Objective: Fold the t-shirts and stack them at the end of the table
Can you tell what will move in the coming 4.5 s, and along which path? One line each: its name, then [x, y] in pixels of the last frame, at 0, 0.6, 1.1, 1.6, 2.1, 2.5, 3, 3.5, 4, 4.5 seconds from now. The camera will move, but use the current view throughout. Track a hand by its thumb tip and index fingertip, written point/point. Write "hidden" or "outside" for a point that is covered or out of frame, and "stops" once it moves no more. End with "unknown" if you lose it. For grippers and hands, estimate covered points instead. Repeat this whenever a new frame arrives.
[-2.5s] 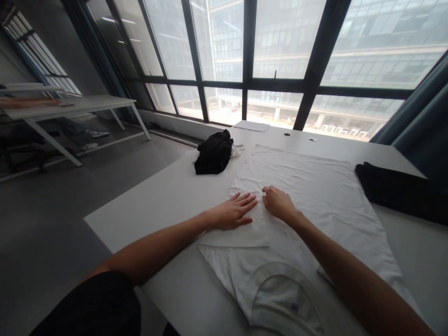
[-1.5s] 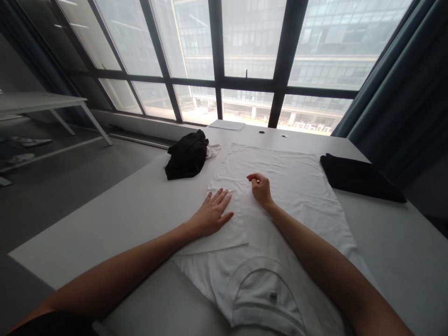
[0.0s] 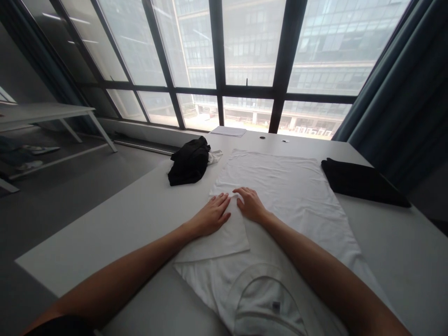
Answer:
left hand: [230, 214]/[232, 199] [228, 210]/[230, 195] [227, 208]/[228, 195] [228, 209]/[228, 196] [228, 209]/[228, 196] [228, 209]/[229, 195] [228, 208]/[228, 195] [235, 226]/[236, 203] [239, 264]/[254, 235] [202, 321]/[239, 266]
right hand: [239, 200]/[231, 193] [237, 203]/[231, 202] [237, 203]/[231, 202] [236, 202]/[231, 201] [236, 202]/[231, 201] [236, 202]/[231, 201] [236, 202]/[231, 201] [238, 201]/[231, 194] [259, 212]/[249, 198] [327, 314]/[309, 278]

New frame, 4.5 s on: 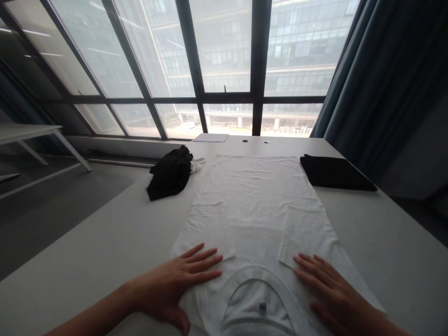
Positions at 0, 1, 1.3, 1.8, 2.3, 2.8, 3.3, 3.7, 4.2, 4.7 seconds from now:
white t-shirt: [259, 233] [259, 218] [257, 204] [255, 201] [257, 201] [257, 200] [257, 194] [257, 190] stops
left hand: outside/[222, 274] [206, 242]/[210, 246] [218, 201]/[213, 207] [218, 196]/[217, 199] [201, 206]/[197, 204] [202, 207]/[202, 199] [203, 183]/[200, 178] [213, 181]/[209, 177] [212, 182]/[209, 178] [251, 200]/[254, 189]
right hand: [311, 304]/[292, 272] [316, 263]/[312, 271] [293, 204]/[292, 209] [294, 200]/[295, 203] [312, 207]/[320, 215] [317, 212]/[321, 211] [322, 186]/[324, 186] [310, 183]/[310, 183] [310, 186]/[309, 185] [265, 197]/[264, 187]

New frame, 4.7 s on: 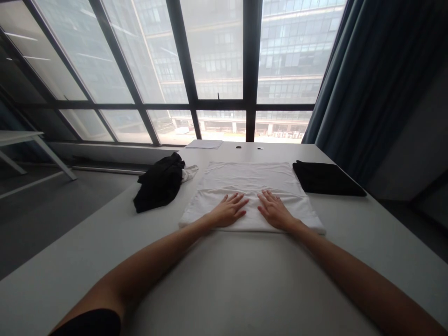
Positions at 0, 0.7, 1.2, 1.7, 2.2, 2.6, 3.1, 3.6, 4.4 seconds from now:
left hand: [245, 210]/[248, 198] [206, 189]/[204, 191] [204, 188]/[203, 189] [205, 183]/[204, 184] [234, 201]/[236, 191] [248, 218]/[250, 202] [249, 219]/[250, 202] [225, 194]/[225, 185] [209, 188]/[208, 189]
right hand: [260, 206]/[258, 195] [292, 192]/[295, 196] [291, 186]/[292, 190] [295, 182]/[296, 186] [268, 197]/[267, 190] [251, 213]/[250, 201] [272, 198]/[275, 189] [284, 197]/[284, 190] [283, 189]/[286, 191]

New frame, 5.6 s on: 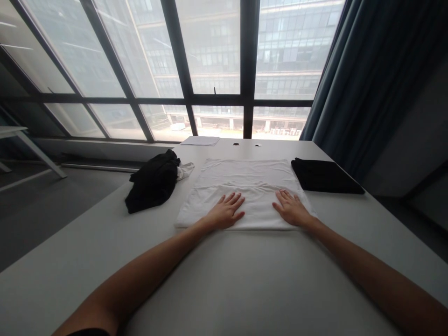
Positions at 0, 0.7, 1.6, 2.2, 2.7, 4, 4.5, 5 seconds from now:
white t-shirt: [248, 195] [249, 195] [248, 195] [248, 195] [248, 195] [246, 200] [246, 232] [249, 213]
left hand: [244, 213]/[245, 198] [224, 196]/[221, 186] [252, 232]/[258, 211] [255, 248]/[265, 226] [200, 230]/[206, 210] [176, 228]/[184, 223] [133, 264]/[142, 258] [187, 184]/[179, 191]
right hand: [274, 203]/[276, 193] [290, 199]/[291, 191] [267, 223]/[261, 204] [286, 226]/[283, 210] [303, 226]/[298, 211] [321, 233]/[313, 231] unknown

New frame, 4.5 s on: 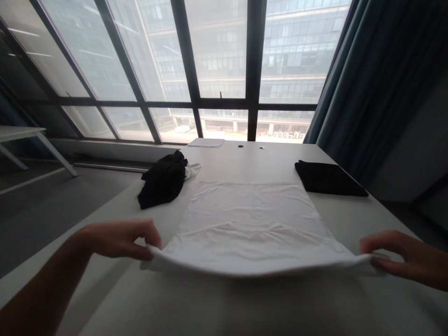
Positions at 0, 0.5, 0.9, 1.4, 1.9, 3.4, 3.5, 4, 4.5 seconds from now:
white t-shirt: [252, 229] [254, 211] [254, 206] stops
left hand: [150, 252]/[157, 249] [196, 183]/[188, 189] [202, 184]/[198, 189] [221, 185]/[220, 179] [255, 213]/[253, 200] [233, 194]/[230, 185] stops

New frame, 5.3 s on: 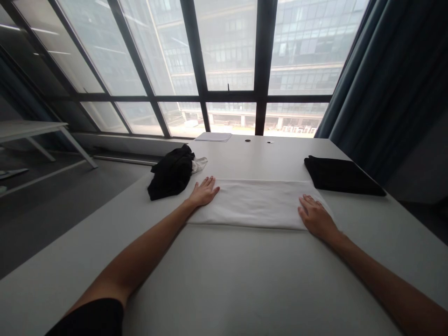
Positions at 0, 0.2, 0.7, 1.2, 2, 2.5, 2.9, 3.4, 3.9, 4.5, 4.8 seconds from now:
left hand: [220, 188]/[217, 179] [224, 189]/[221, 180] [238, 213]/[241, 199] [232, 203]/[230, 189] [265, 199]/[261, 190] [267, 193]/[263, 182] stops
right hand: [300, 207]/[299, 198] [300, 207]/[299, 198] [301, 208]/[300, 199] [301, 208]/[299, 199] [300, 208]/[299, 198] [301, 207]/[299, 197] [303, 204]/[300, 195] [308, 203]/[307, 196] [308, 204]/[307, 197] [309, 203]/[308, 195] [317, 199]/[320, 194]

